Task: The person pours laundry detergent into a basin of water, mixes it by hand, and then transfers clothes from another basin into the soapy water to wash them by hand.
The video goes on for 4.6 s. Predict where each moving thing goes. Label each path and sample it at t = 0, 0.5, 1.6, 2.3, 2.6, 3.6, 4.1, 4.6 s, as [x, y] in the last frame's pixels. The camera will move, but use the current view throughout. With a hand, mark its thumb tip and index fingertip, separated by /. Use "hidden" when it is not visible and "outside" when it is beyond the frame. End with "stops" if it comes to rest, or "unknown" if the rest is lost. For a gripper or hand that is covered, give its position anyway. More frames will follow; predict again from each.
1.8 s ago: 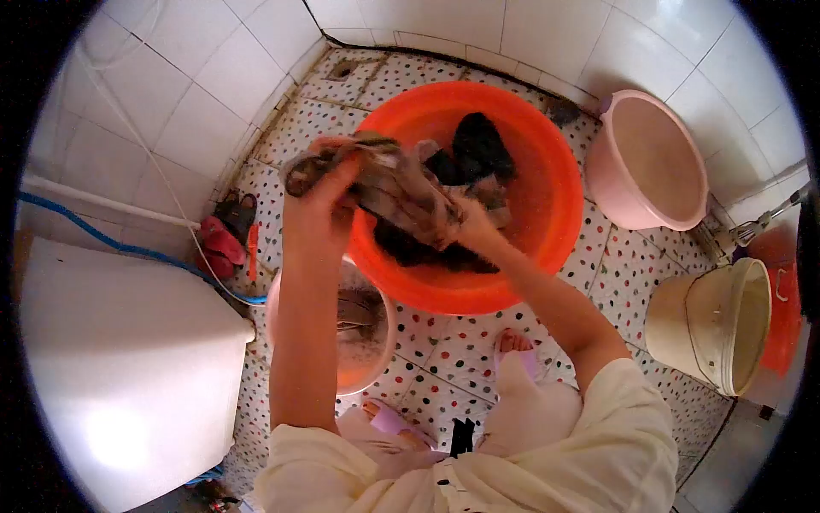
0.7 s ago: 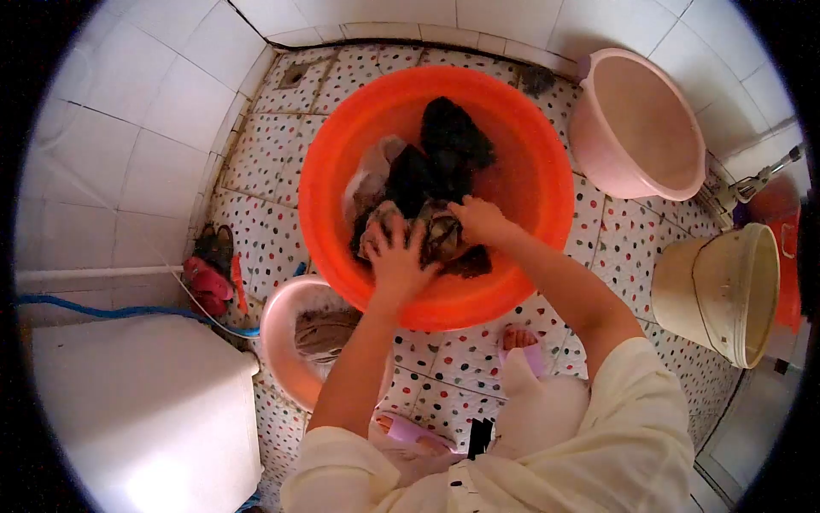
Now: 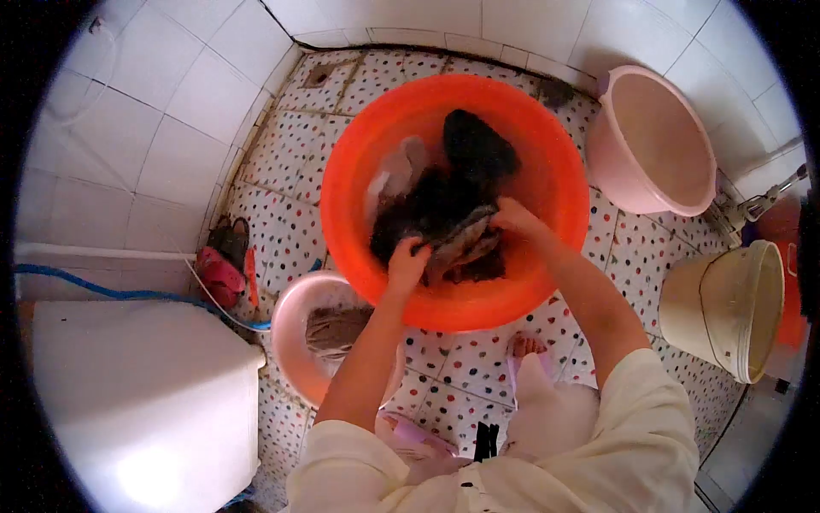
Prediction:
patterned beige-brown garment: [459, 244] [412, 259] [374, 242] [435, 225] [447, 220] [462, 226] [484, 224] [458, 256]
left hand: [429, 252]/[420, 239] [404, 248]/[412, 237] [434, 251]/[409, 228] [427, 240]/[412, 205] [445, 242]/[407, 220] [448, 244]/[431, 221] [485, 257]/[476, 229] [505, 301]/[507, 290]
right hand: [482, 222]/[484, 209] [433, 257]/[428, 236] [394, 267]/[367, 242] [452, 225]/[435, 231] [476, 191]/[449, 195] [459, 200]/[459, 195] [482, 194]/[462, 196] [470, 226]/[452, 233]

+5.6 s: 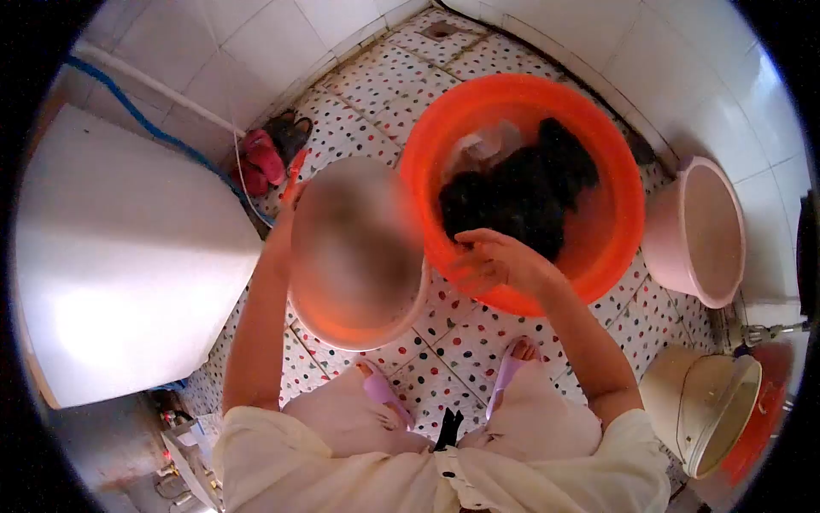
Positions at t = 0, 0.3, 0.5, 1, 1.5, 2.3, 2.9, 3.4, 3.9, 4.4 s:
patterned beige-brown garment: [385, 259] [354, 265] [362, 258] [364, 251] [375, 260] [383, 264] [409, 279] stops
black garment: [515, 195] [515, 195] [515, 195] [516, 190] [517, 192] [530, 199] [554, 225] [526, 217] [524, 219] [554, 178]
left hand: [319, 199]/[318, 179] [322, 233]/[308, 227] [359, 266]/[349, 236] [377, 280]/[372, 249] [382, 302]/[382, 255] [387, 238]/[382, 232] [494, 224]/[491, 197] [489, 187]/[487, 174] [442, 164]/[452, 143] [435, 139]/[443, 129]
right hand: [477, 240]/[458, 240] [508, 227]/[498, 230] [514, 225]/[515, 211] [499, 261]/[493, 218] [502, 257]/[498, 216] [530, 244]/[524, 228] [557, 206]/[554, 192] [515, 249]/[535, 217] [568, 229]/[573, 216] [617, 140]/[606, 126]

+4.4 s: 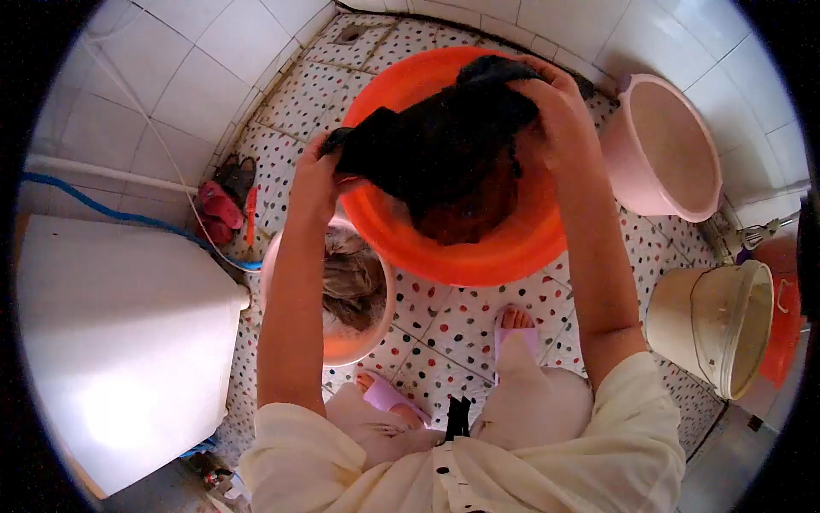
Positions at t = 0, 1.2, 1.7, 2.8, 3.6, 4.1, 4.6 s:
black garment: [438, 141] [358, 167] [253, 191] [406, 91] [330, 109] [386, 122] [405, 123]
left hand: [342, 144]/[348, 131] [347, 105]/[312, 71] [104, 69]/[122, 55] [331, 172]/[322, 161] [368, 147]/[331, 131] [345, 124]/[326, 91] [430, 121]/[398, 74]
right hand: [509, 78]/[495, 68] [482, 137]/[468, 131] [385, 194]/[367, 213] outside [156, 153]/[158, 67] [461, 112]/[448, 118] [447, 148]/[430, 150]

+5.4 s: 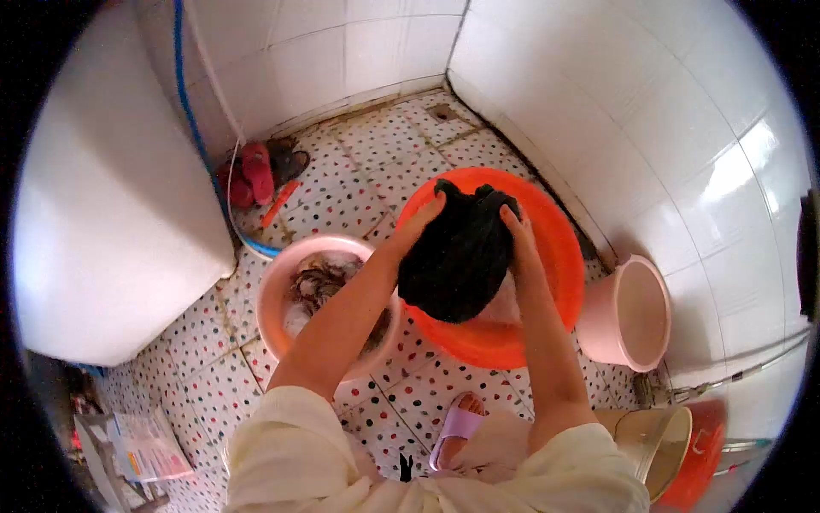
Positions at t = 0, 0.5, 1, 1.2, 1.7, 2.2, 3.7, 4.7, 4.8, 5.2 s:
black garment: [457, 253] [464, 263] [471, 277] [467, 271] [502, 227] [533, 208] [500, 269] [442, 270] [395, 266] [333, 309]
left hand: [438, 184]/[458, 193] [455, 198]/[474, 194] [485, 210]/[468, 182] [479, 205]/[475, 181] [442, 224]/[484, 229] [495, 194]/[492, 182] [529, 327]/[539, 309] [417, 280]/[419, 247] [350, 248]/[360, 238] [288, 266]/[288, 272]
right hand: [505, 204]/[499, 195] [504, 250]/[499, 163] [491, 248]/[487, 215] [491, 237]/[492, 211] [527, 209]/[529, 178] [585, 181]/[571, 178] [526, 244]/[511, 246] [465, 231]/[456, 228] [428, 234]/[414, 244] [401, 252]/[401, 263]

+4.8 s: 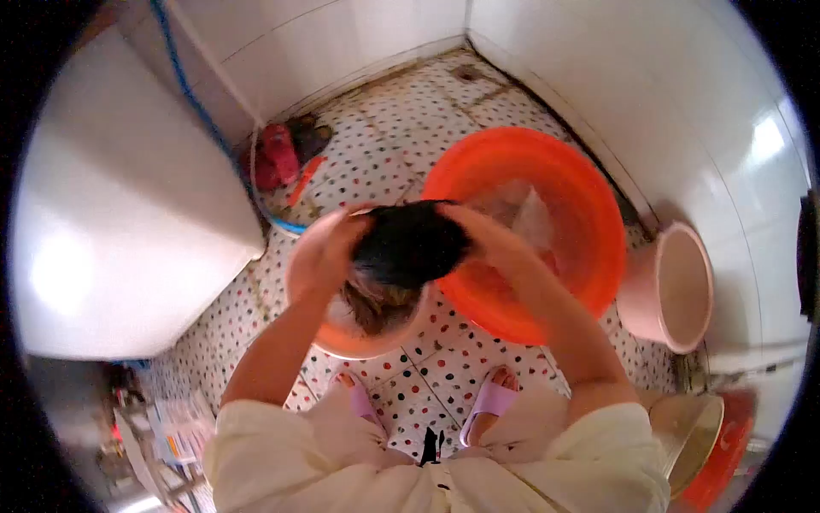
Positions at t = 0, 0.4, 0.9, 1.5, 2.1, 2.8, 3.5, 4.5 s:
black garment: [410, 242] [354, 287] [355, 282] [365, 286] stops
small white cloth: [519, 218] [519, 218] [498, 213] [529, 215] [532, 211] [502, 218] [512, 247] [366, 227]
left hand: [364, 225]/[376, 212] [313, 243]/[315, 248] [389, 283]/[371, 245] [435, 215]/[429, 188] [532, 214]/[525, 198] [486, 196]/[503, 200] [503, 210]/[502, 228] [362, 299]/[361, 249]
right hand: [443, 206]/[432, 217] [422, 224]/[423, 235] [491, 270]/[488, 244] [538, 200]/[530, 191] [547, 206]/[537, 206] [494, 210]/[496, 205] [512, 221]/[507, 230] [382, 258]/[385, 251]

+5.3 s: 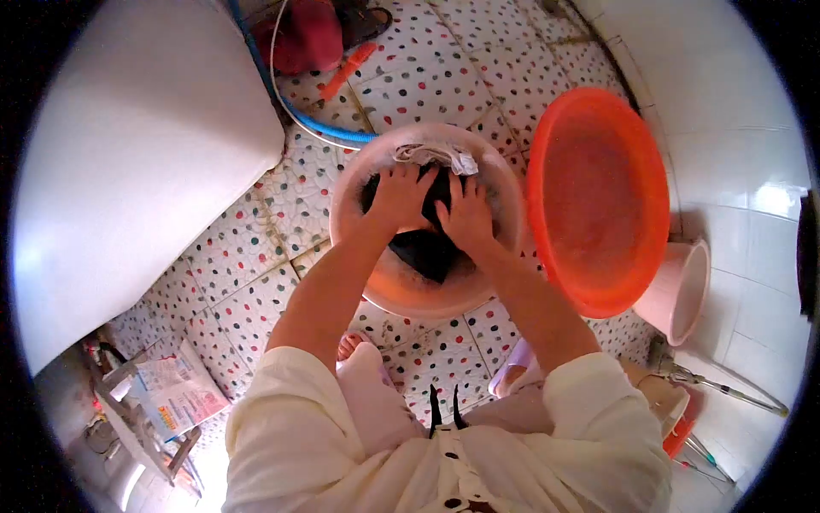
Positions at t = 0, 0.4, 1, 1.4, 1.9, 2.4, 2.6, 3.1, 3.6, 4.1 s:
black garment: [420, 224] [417, 241] [414, 256] [422, 272] [422, 271] [418, 257] stops
left hand: [429, 223]/[432, 169] [428, 243]/[433, 185] [427, 308]/[425, 296] [425, 248]/[424, 233] [419, 267]/[420, 239] [425, 207]/[421, 203] [427, 215]/[418, 209] [414, 225]/[391, 198] [404, 208]/[386, 196] [412, 203]/[401, 180]
right hand: [438, 204]/[455, 172] [445, 221]/[458, 198] [438, 238]/[456, 223] [438, 248]/[451, 231] [434, 238]/[444, 229] [437, 204]/[447, 201] [438, 207]/[448, 204] [454, 225]/[469, 220] [445, 205]/[461, 189] [441, 201]/[459, 179]

